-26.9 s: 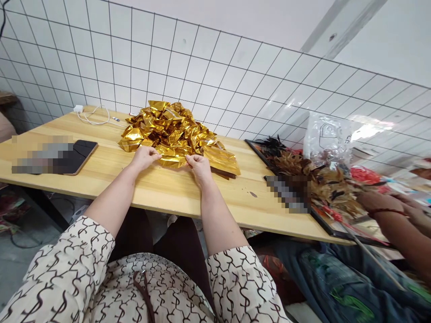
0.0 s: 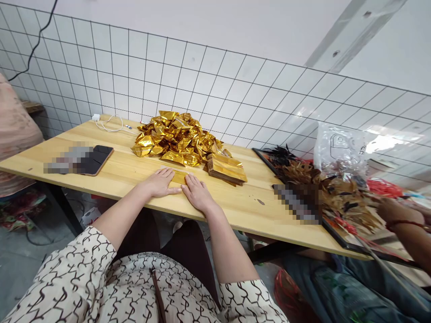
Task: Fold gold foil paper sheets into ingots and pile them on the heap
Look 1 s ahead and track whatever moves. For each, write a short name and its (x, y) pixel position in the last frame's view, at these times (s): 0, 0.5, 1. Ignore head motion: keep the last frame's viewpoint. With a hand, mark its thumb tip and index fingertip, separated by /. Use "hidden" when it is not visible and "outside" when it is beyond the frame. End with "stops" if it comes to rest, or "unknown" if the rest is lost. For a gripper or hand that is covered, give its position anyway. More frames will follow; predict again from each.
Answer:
left hand: (181, 190)/(175, 173) (181, 191)/(175, 173) (189, 195)/(184, 176)

